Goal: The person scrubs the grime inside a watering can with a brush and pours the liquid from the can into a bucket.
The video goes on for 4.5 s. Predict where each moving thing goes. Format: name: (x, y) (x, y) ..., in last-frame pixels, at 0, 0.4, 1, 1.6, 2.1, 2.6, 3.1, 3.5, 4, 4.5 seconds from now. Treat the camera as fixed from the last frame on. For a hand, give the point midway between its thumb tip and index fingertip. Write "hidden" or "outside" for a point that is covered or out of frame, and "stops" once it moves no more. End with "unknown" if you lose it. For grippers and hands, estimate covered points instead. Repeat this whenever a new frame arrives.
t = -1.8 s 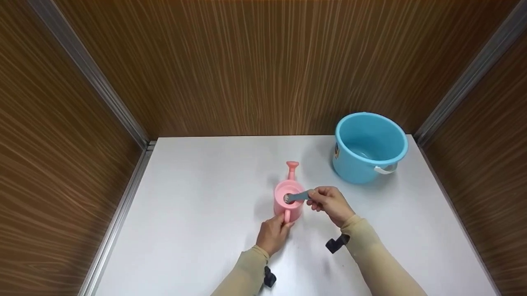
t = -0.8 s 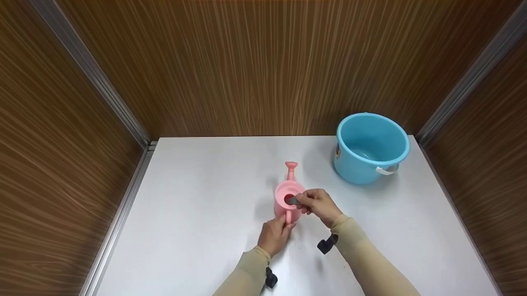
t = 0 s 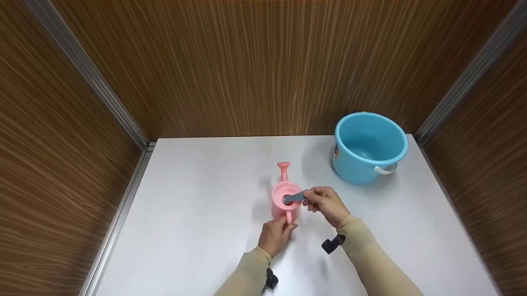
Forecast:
right hand: (307, 194) (297, 198) (300, 197) (306, 192) (296, 197) (296, 197) (304, 195) (296, 199) stops

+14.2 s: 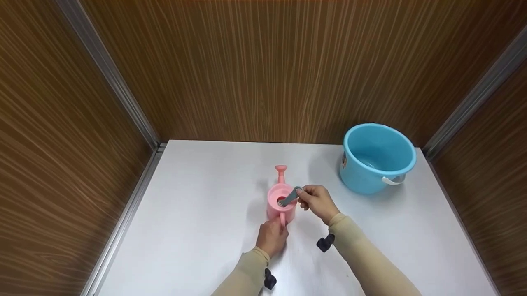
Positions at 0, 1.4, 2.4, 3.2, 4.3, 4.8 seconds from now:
pink watering can: (282, 204) (282, 204) (284, 209) (284, 211) stops
left hand: (289, 226) (277, 217) (271, 209) (270, 200) (276, 198) (277, 198)

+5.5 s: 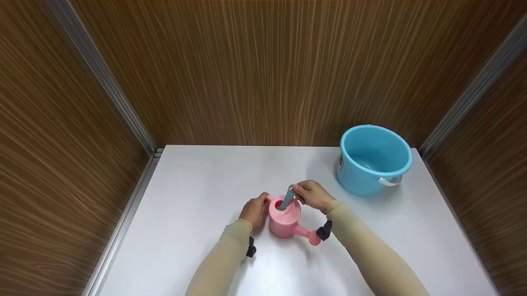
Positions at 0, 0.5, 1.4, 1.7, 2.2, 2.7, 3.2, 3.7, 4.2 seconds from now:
right hand: (295, 190) (290, 199) (295, 188) (293, 190) (288, 196) (289, 194) (290, 189) (286, 196) (288, 191)

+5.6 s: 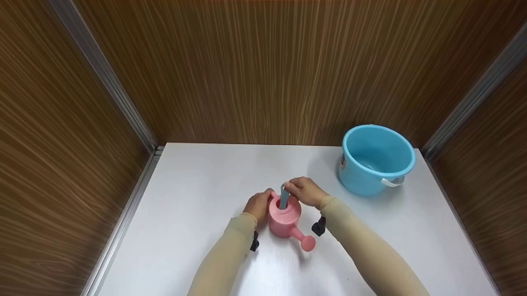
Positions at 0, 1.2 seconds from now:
left hand: (281, 196) (265, 206)

